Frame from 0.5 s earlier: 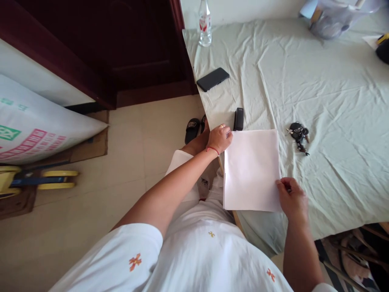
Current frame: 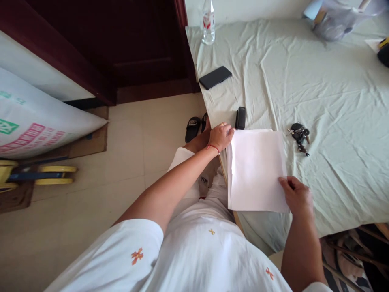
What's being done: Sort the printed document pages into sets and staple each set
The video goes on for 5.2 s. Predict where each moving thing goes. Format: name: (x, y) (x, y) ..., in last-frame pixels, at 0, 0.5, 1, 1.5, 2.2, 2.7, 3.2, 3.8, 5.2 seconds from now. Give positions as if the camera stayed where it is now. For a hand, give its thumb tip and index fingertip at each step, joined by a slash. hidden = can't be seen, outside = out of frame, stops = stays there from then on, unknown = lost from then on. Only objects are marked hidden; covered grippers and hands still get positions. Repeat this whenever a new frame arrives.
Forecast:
stack of white document pages: (257, 170) (283, 170) (269, 167) (269, 170) (264, 170) (268, 170) (267, 171) (267, 171) (270, 177)
left hand: (233, 129)/(230, 135) (231, 129)/(232, 128) (234, 131)/(234, 138) (236, 134)/(235, 137) (233, 132)/(233, 135) (234, 133)/(232, 135) (233, 136)/(236, 135) (236, 137)/(239, 129) (229, 132)/(238, 126)
right hand: (280, 178)/(280, 182) (313, 186)/(317, 190) (290, 179)/(291, 182) (292, 181)/(291, 186) (285, 179)/(286, 182) (291, 182)/(291, 186) (290, 181)/(290, 181) (284, 182)/(285, 183) (296, 190)/(295, 191)

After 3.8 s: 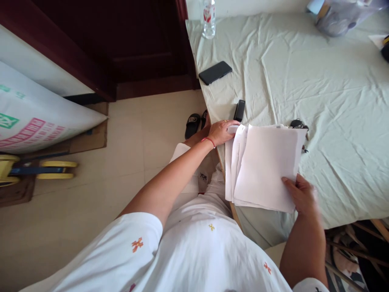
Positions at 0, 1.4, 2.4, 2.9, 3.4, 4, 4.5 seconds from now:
stack of white document pages: (266, 167) (268, 173) (272, 173) (279, 169) (279, 167) (275, 164) (269, 164)
left hand: (235, 133)/(238, 125) (229, 128)/(237, 122) (230, 125)/(234, 121) (230, 127)/(235, 121) (230, 126)/(235, 128) (234, 127)/(236, 128) (236, 128)/(234, 127)
right hand: (282, 178)/(283, 179) (293, 186)/(293, 188) unknown

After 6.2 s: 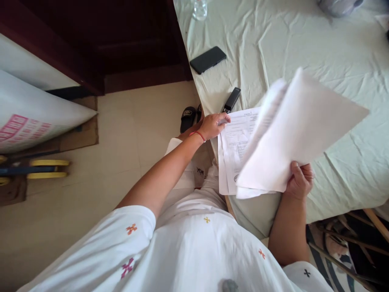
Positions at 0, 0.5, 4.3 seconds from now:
stack of white document pages: (277, 142) (269, 148) (251, 153)
left hand: (223, 125)/(229, 121) (223, 122)/(230, 114) (231, 119)/(226, 123)

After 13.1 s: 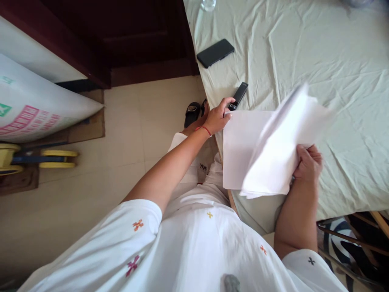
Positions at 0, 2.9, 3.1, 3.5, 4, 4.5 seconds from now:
stack of white document pages: (270, 148) (257, 146) (257, 147) (257, 146) (270, 143) (258, 148)
left hand: (232, 114)/(235, 102) (232, 105)/(232, 100) (231, 107)/(232, 103) stops
right hand: (297, 147)/(300, 146) (282, 144)/(283, 152) (281, 144)/(283, 152) (280, 144)/(284, 152) (296, 145)/(296, 146) (302, 146)/(301, 146)

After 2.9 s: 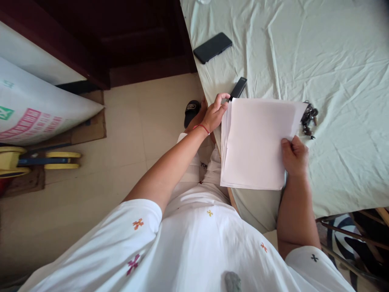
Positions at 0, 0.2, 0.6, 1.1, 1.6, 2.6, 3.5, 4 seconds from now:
stack of white document pages: (257, 144) (257, 144) (257, 143) (270, 140) (257, 145) (256, 141) (270, 139) (255, 146)
left hand: (230, 101)/(231, 96) (230, 103)/(231, 99) (229, 102)/(231, 100) (228, 102)/(230, 100) (227, 105)/(230, 101) (232, 106)/(231, 102) (227, 109)/(231, 101) (227, 110)/(231, 101)
right hand: (283, 141)/(284, 148) (282, 141)/(284, 149) (281, 140)/(285, 149) (297, 142)/(297, 142) (303, 142)/(303, 142) unknown

